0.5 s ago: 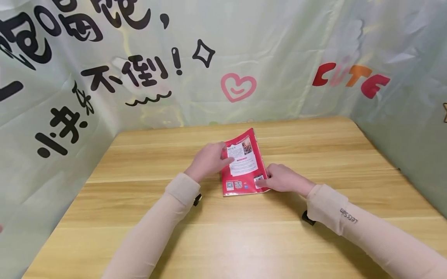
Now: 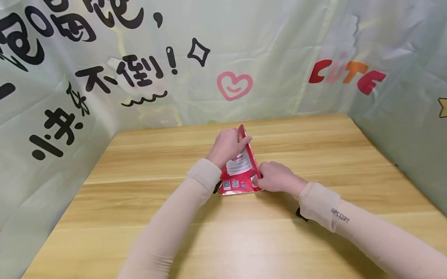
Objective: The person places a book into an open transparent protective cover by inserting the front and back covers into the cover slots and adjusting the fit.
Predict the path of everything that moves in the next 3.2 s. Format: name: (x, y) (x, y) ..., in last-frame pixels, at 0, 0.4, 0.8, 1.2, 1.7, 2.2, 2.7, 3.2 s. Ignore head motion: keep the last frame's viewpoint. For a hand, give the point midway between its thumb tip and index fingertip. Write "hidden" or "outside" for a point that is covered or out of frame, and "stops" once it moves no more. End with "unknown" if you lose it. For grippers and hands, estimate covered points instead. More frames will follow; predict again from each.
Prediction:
red paperback book: (240, 163) (239, 163) (239, 163) (238, 163) (239, 159) (241, 158) (259, 156) (249, 168)
left hand: (250, 143) (248, 139) (246, 139) (245, 140) (247, 133) (242, 126) (245, 126) (233, 146)
right hand: (261, 184) (262, 184) (262, 183) (262, 184) (253, 181) (257, 159) (266, 138) (273, 134)

